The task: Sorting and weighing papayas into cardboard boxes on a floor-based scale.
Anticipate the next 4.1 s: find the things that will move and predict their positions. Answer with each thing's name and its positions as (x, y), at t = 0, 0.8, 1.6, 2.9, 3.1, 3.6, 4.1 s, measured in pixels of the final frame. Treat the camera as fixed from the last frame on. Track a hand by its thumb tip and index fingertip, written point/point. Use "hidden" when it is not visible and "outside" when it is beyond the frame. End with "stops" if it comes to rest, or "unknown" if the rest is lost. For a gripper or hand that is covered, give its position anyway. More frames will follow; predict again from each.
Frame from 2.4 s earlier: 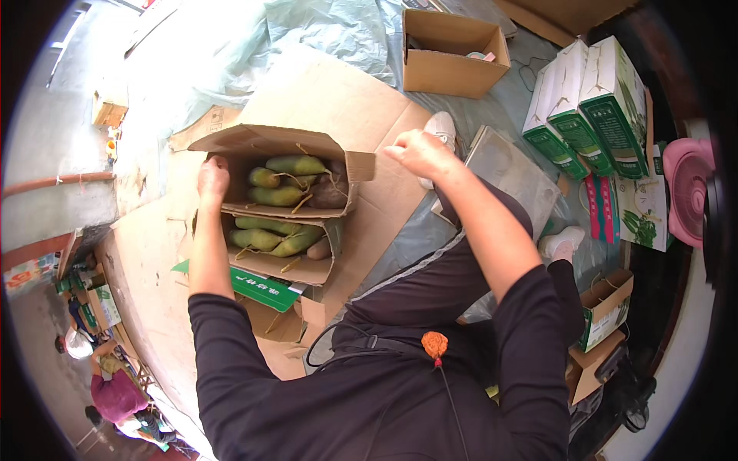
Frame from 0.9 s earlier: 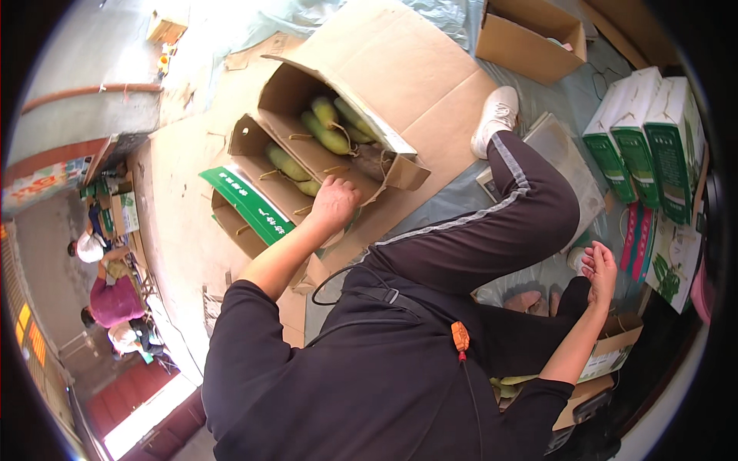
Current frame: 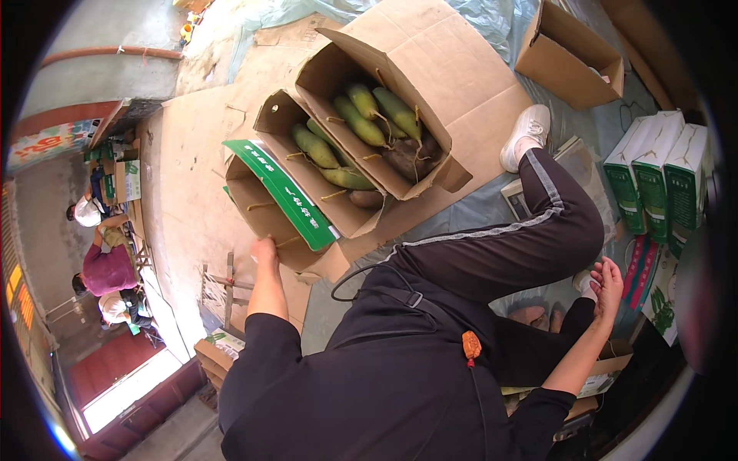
empty green and white carton: (280, 210) (276, 226) (252, 224) (345, 367) stops
left hand: (270, 235)/(268, 236) (256, 254)/(253, 257) (291, 177)/(288, 183) (326, 155)/(330, 156) (313, 163)/(314, 159) (440, 107)/(450, 102) (600, 225)/(607, 220)
right hand: (607, 261)/(604, 257) (611, 258)/(608, 254) (610, 285)/(607, 280) (598, 313)/(596, 307) (604, 310)/(602, 306) (599, 365)/(599, 359) (556, 357)/(556, 354)

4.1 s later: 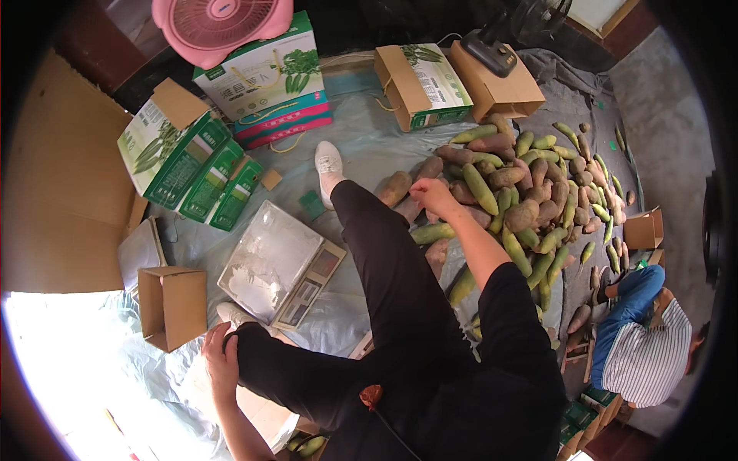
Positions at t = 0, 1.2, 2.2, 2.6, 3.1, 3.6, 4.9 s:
open carton with yellow rope handles: (422, 85) (415, 72) (457, 77) (279, 111) (201, 329) (237, 274) (267, 267)
left hand: (232, 339)/(228, 328) (230, 307)/(232, 304) (226, 329)/(223, 321) (235, 329)/(195, 303) (235, 343)/(226, 330) (244, 326)/(239, 317) (236, 305)/(220, 288)
right hand: (414, 194)/(412, 193) (418, 121)/(423, 110) (526, 66)/(517, 57) (452, 23)/(414, 9) (255, 178)/(236, 189) (372, 150)/(356, 136) (462, 294)/(460, 293)

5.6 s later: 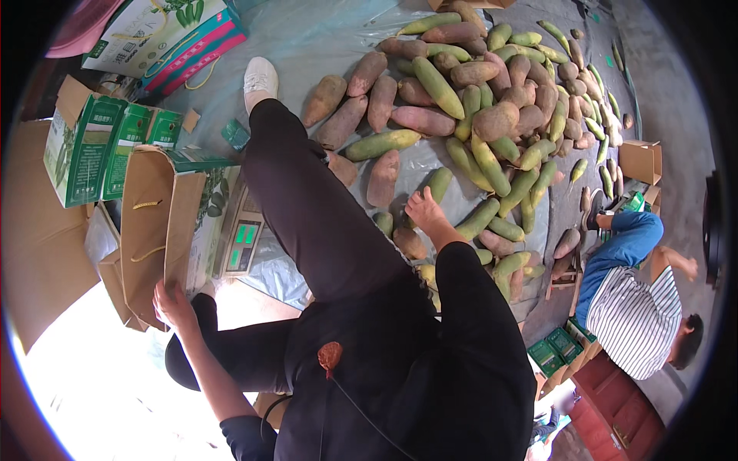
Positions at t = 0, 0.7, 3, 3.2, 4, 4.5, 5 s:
green papaya: (434, 188) (420, 140) hidden hidden hidden hidden hidden
left hand: (174, 287)/(160, 281) (181, 286)/(172, 278) (174, 337)/(154, 329) unknown
right hand: (415, 213)/(410, 206) (421, 146)/(433, 123) (426, 305)/(420, 297) (403, 318)/(393, 313) (419, 321)/(409, 317) (422, 300)/(412, 297) (424, 296)/(415, 293)

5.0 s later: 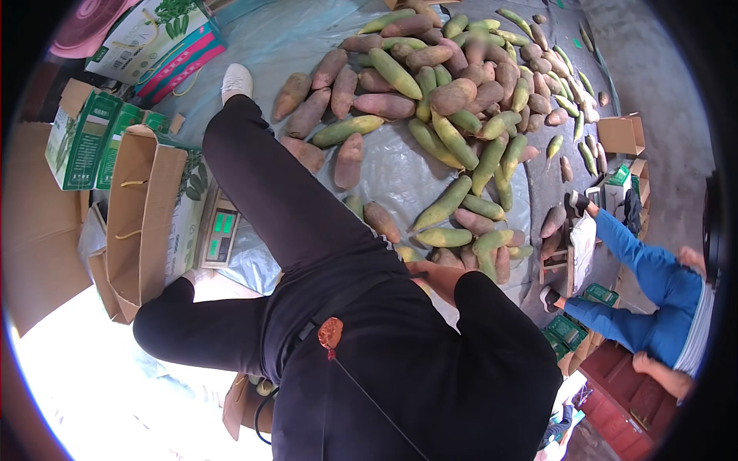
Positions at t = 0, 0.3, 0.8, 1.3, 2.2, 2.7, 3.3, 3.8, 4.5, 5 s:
open carton with yellow rope handles: (155, 216) (155, 216) (155, 216) (150, 218) (163, 212) (175, 213) (174, 212) (170, 216) stops
brown tapered root vegetable: (382, 221) (382, 221) (382, 221) (382, 221) (385, 193) (177, 69) (147, 262) hidden hidden (183, 235)
right hand: (404, 281)/(395, 279) (401, 276)/(393, 274) (405, 277)/(399, 277) (392, 219)/(393, 212) (384, 208)/(391, 188) (204, 74)/(207, 7) (150, 256)/(145, 256) (144, 260)/(130, 251) (362, 146)/(377, 137) (352, 155)/(370, 149)

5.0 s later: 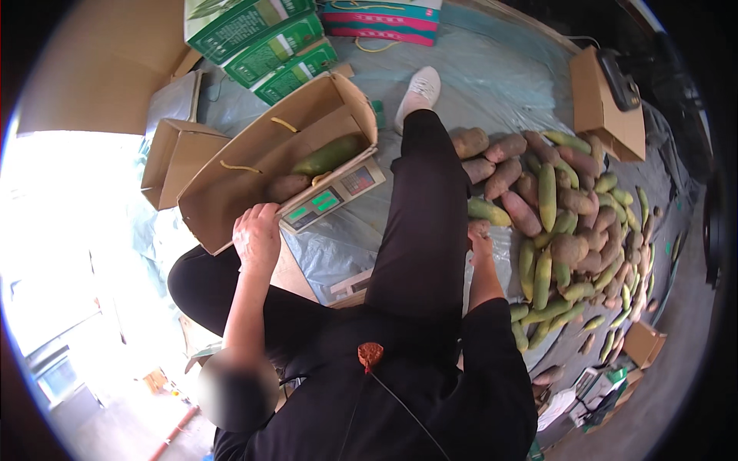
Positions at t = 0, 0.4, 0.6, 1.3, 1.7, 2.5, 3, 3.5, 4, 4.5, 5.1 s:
plump purplish root vegetable: (477, 230) (495, 211) (512, 167) (272, 174) (289, 157) (324, 134) stops
green papaya with yellow tip: (488, 212) (488, 212) (488, 212) (488, 212) (488, 212) (488, 212) (488, 212) (473, 209) (477, 222) (464, 185) (413, 78)
left hand: (274, 217)/(274, 209) (276, 215)/(279, 208) (273, 217)/(277, 210) (280, 217)/(283, 211) (276, 226)/(280, 218) (264, 209)/(261, 196) (263, 208)/(260, 195) (257, 210)/(255, 199) (265, 210)/(264, 200) (268, 212)/(270, 206) (274, 215)/(276, 208)
right hand: (467, 228)/(479, 230) (487, 211)/(504, 201) (508, 170)/(535, 152) (306, 168)/(281, 155) (305, 155)/(293, 143) (304, 119)/(293, 90) (508, 205)/(507, 197) (492, 227)/(493, 207) (482, 238)/(489, 223) (477, 250)/(491, 237) (447, 123)/(455, 84)

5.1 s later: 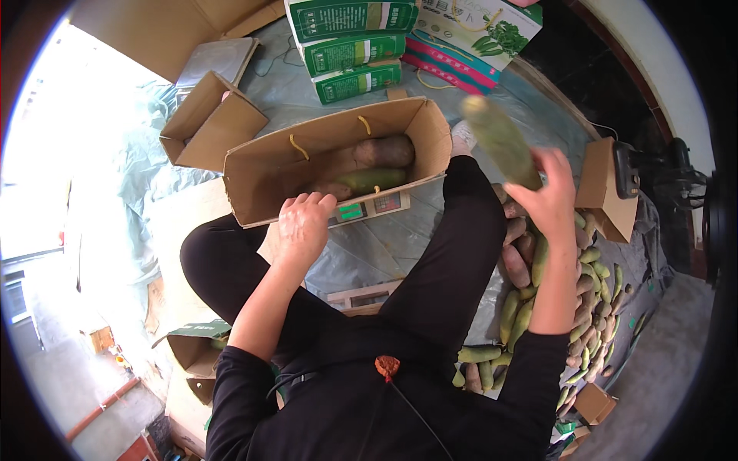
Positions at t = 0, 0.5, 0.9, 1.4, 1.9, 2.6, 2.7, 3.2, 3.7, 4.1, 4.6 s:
green papaya with yellow tip: (503, 141) (294, 166) (322, 166) stops
long yellow-green papaya: (509, 316) (509, 316) (509, 316) (509, 316) (509, 316) (509, 316) (493, 315) (467, 316) (485, 299) (504, 279) (535, 243)
left hand: (324, 212)/(328, 206) (317, 205)/(319, 202) (314, 202)/(316, 191) (309, 198)/(310, 186) (300, 197)/(299, 182) (306, 200)/(307, 189) (308, 201)/(309, 190) (315, 204)/(317, 193) (319, 207)/(320, 201) (322, 210)/(329, 202) (332, 208)/(335, 196)
right hand: (515, 184)/(531, 157) (331, 171)/(331, 159) (351, 147)/(350, 121) (519, 275)/(520, 272) (515, 322)/(529, 318) (499, 309)/(500, 300) (494, 307)/(495, 298) (463, 295)/(470, 289) (465, 283)/(463, 284) (479, 297)/(476, 297) (551, 243)/(548, 243)

